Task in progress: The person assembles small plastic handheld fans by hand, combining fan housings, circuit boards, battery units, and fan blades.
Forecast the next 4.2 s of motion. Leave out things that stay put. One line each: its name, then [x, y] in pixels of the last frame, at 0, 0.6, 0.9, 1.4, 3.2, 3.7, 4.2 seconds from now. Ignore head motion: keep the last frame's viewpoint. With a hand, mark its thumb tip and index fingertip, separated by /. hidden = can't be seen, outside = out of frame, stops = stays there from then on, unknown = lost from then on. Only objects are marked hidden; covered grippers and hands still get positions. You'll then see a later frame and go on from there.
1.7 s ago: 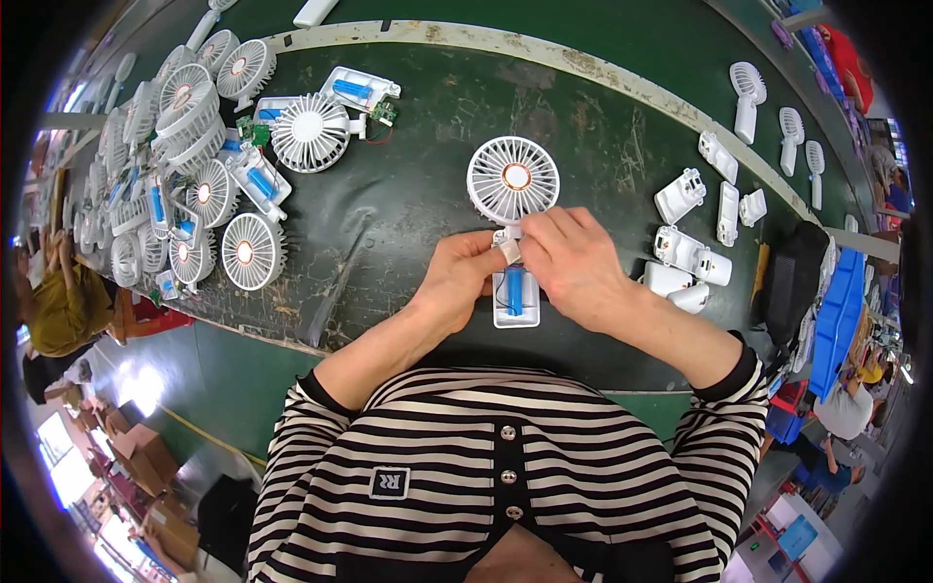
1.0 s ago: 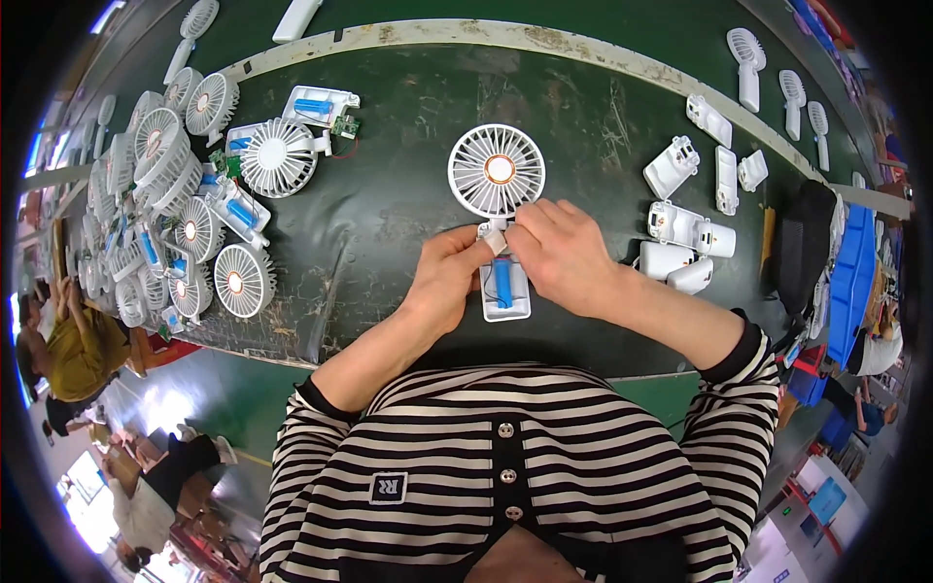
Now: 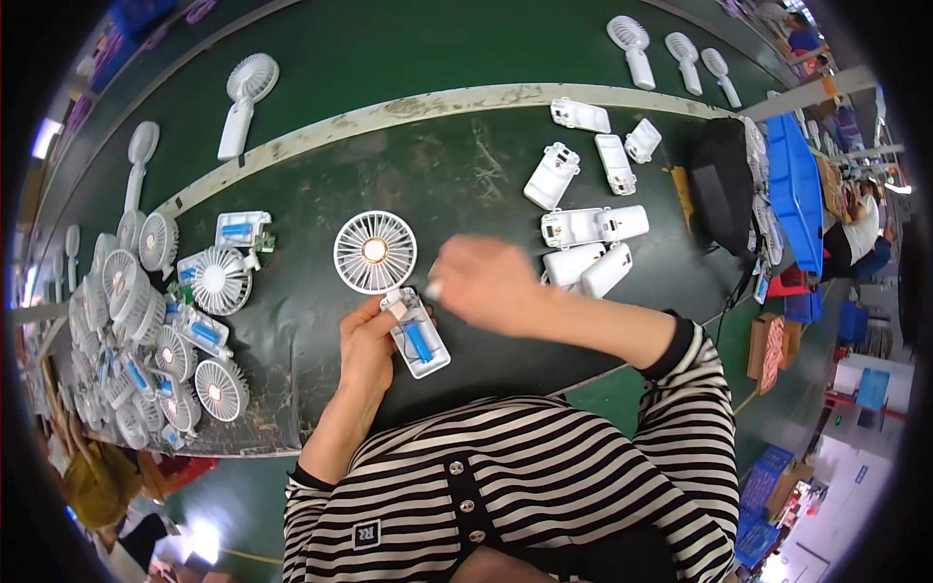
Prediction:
white handheld fan with blue battery: [383, 271] [364, 276] [347, 277] [343, 282] [361, 278] [351, 281] [358, 277]
white plastic handle cover: [551, 175] [476, 204] [465, 224] [465, 224] [441, 297] [400, 325] [401, 321]
left hand: [399, 307]/[408, 294] [393, 300]/[407, 290] [389, 303]/[397, 287] [393, 306]/[392, 289] [382, 289]/[411, 286] [371, 284]/[408, 279] [384, 283]/[414, 285]
right hand: [457, 285]/[455, 271] [502, 229]/[481, 190] [458, 307]/[434, 256] [445, 329]/[417, 280] [468, 320]/[470, 265] [436, 343]/[429, 299] [431, 337]/[431, 302]

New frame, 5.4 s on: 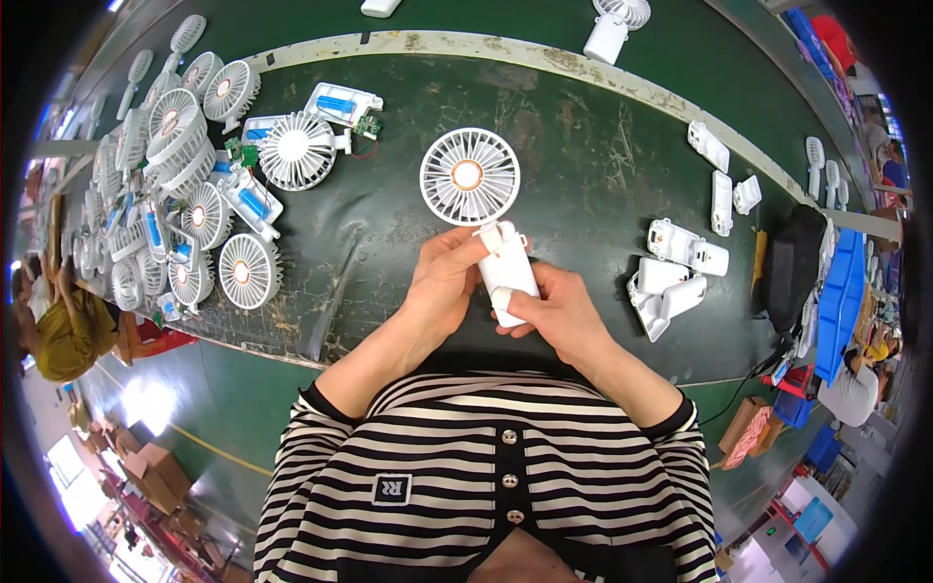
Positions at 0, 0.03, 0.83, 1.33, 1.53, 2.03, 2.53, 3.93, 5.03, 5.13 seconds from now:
white handheld fan with blue battery: [477, 201] [477, 201] [501, 211] [503, 184] [564, 67] [747, 68] stops
white plastic handle cover: [509, 275] [509, 276] [526, 282] [530, 260] [582, 143] [758, 101] stops
white handheld fan with blue battery: [302, 147] [302, 147] [302, 147] [302, 147] [302, 147] [315, 142] [407, 219] [543, 166] [506, 166] [491, 162]
left hand: [493, 232]/[511, 230] [493, 232]/[512, 231] [521, 262]/[529, 237] [515, 242]/[520, 221] [489, 227]/[486, 185] [326, 186]/[297, 112] [417, 255]/[394, 188] [478, 188]/[475, 197] [504, 204]/[506, 204] [490, 195]/[498, 202]
right hand: [505, 293]/[501, 284] [504, 295]/[500, 286] [505, 296]/[504, 273] [506, 274]/[501, 253] [565, 156]/[571, 146] [549, 34]/[563, 4] [443, 245]/[418, 210] [584, 183]/[552, 172] [526, 176]/[515, 169] [519, 186]/[512, 172]

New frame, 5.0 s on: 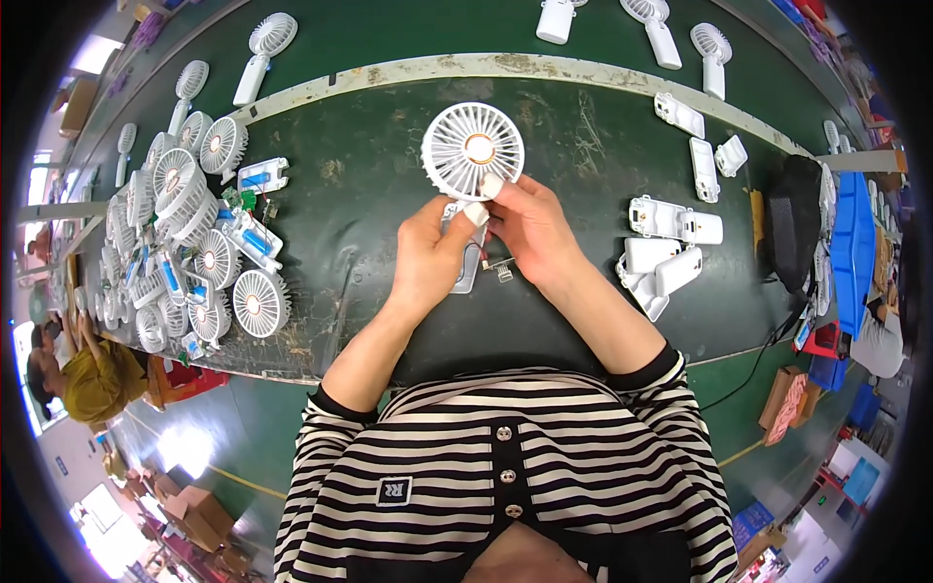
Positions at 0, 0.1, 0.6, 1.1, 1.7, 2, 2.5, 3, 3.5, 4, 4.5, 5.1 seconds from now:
white handheld fan with blue battery: [471, 175] [457, 174] [474, 200] [457, 183] [451, 178] [452, 174] [458, 186] [444, 192] [469, 203] stops
left hand: [473, 210]/[478, 210] [460, 204]/[470, 209] [466, 213]/[480, 230] [452, 210]/[477, 213] [450, 208]/[474, 210] [452, 213]/[466, 215] [459, 218]/[472, 225] [435, 203]/[464, 217] [458, 233]/[480, 231] [464, 228]/[484, 232] [461, 225]/[489, 232] [461, 222]/[493, 231]
right hand: [488, 181]/[479, 177] [485, 192]/[480, 180] [509, 261]/[503, 251] [490, 269]/[492, 263] [515, 237]/[512, 213] [491, 228]/[491, 216] [504, 231]/[496, 221] [536, 247]/[522, 231] [497, 255]/[495, 243] [510, 252]/[501, 241] [515, 239]/[504, 230] [515, 235]/[505, 223]

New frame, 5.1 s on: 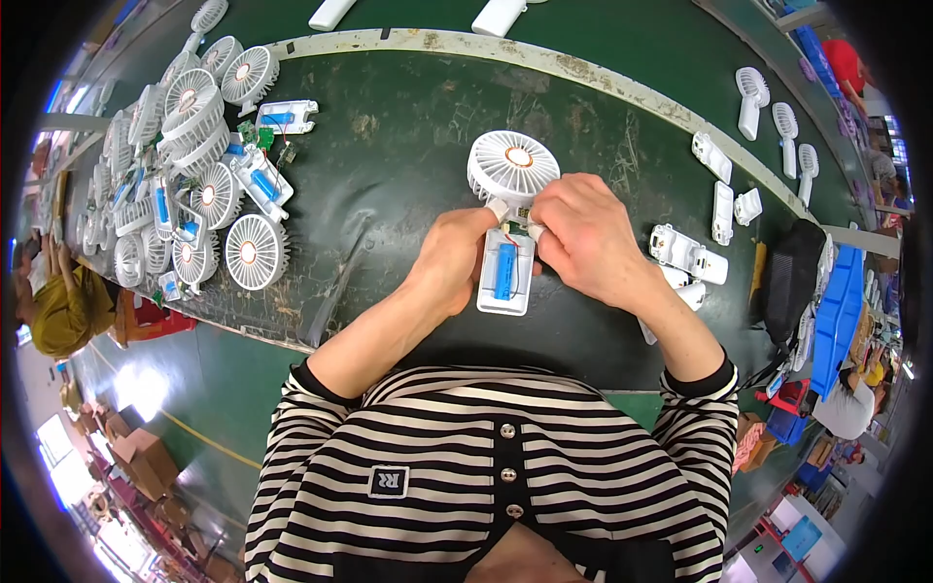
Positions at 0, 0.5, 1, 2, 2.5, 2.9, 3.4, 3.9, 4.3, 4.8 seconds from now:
white handheld fan with blue battery: [512, 192] [510, 190] [509, 190] [510, 190] [508, 197] [511, 202] [503, 191] [494, 186] [490, 191] [488, 200]
left hand: [497, 208]/[525, 224] [496, 209]/[522, 224] [496, 212]/[521, 224] [495, 211]/[518, 224] [507, 234]/[515, 243] [504, 244]/[513, 251] [501, 232]/[507, 225] [496, 232]/[497, 216] [498, 236]/[497, 221] [491, 239]/[500, 233]
right hand: [550, 233]/[545, 219] [547, 234]/[542, 221] [546, 233]/[541, 220] [538, 247]/[543, 231] [536, 257]/[537, 244] [534, 263]/[536, 252] [545, 239]/[542, 229] [531, 235]/[528, 236] [519, 243]/[534, 233] [703, 166]/[704, 151]

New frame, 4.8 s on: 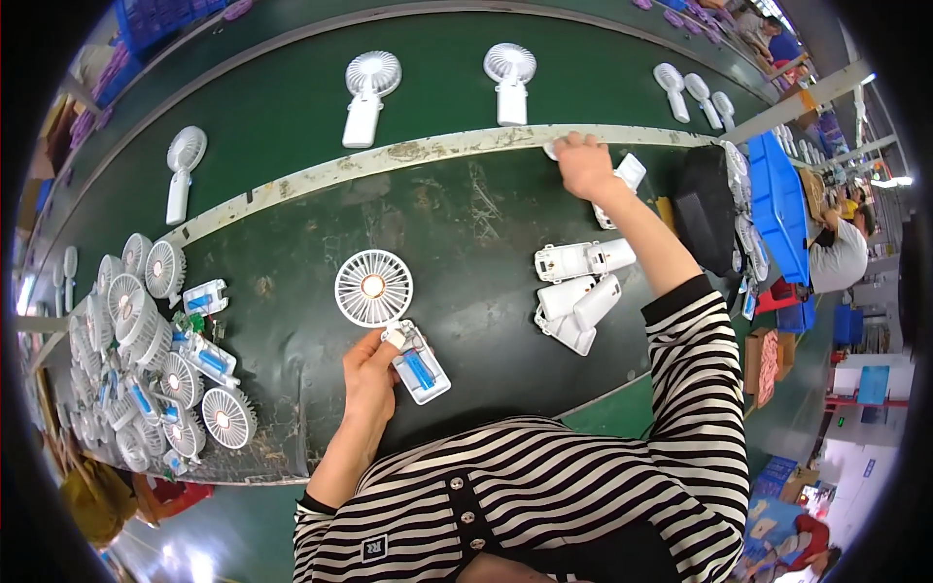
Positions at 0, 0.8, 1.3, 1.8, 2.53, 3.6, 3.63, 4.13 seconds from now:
white handheld fan with blue battery: [382, 305] [431, 287] [438, 284] [438, 284] [435, 284] [409, 288] stops
white plastic handle cover: [571, 149] [445, 325] [460, 337] [455, 339] [453, 337] [452, 344] stops
left hand: [398, 335]/[406, 326] [414, 331]/[426, 322] [409, 329]/[424, 320] [386, 322]/[418, 317] [386, 313]/[418, 313] [395, 324]/[410, 312] [395, 325]/[411, 312] [416, 339]/[418, 317]
right hand: [566, 163]/[562, 149] [449, 352]/[435, 299] [448, 362]/[447, 312] [442, 363]/[437, 316] [435, 357]/[432, 317] [430, 366]/[433, 357] [430, 367]/[431, 358] [434, 362]/[422, 344]

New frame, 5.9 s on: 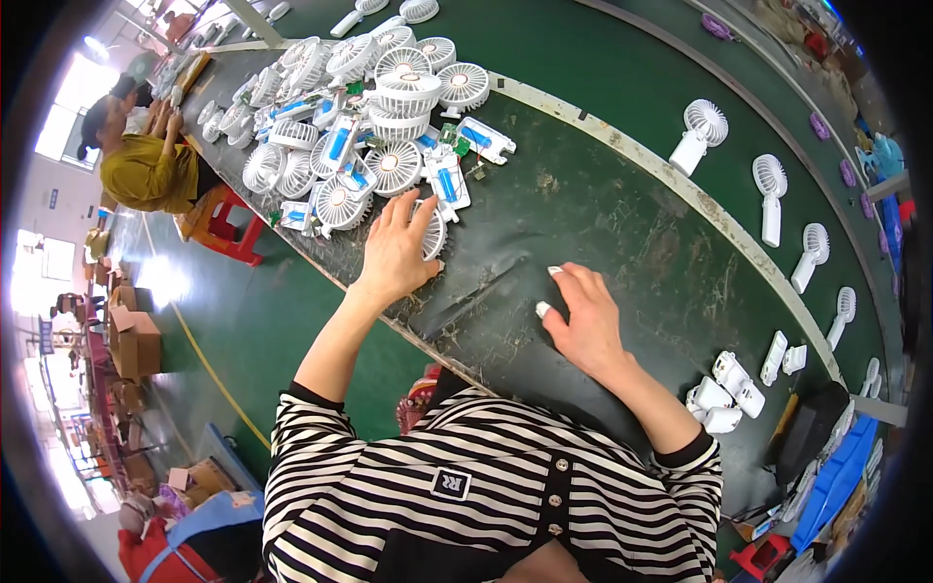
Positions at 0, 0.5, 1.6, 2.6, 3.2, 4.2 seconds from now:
white handheld fan with blue battery: [424, 230] [593, 328] [666, 369] [575, 378] [554, 352] [587, 351]
left hand: [437, 262]/[430, 199] [581, 303]/[599, 310] [599, 360]/[604, 360] [562, 374]/[565, 381] [550, 350]/[557, 361] [574, 346]/[593, 355]
right hand: [554, 310]/[563, 272] [586, 363]/[619, 313] [708, 340]/[700, 320] [612, 424]/[632, 407] [585, 403]/[587, 399] [600, 380]/[595, 375]

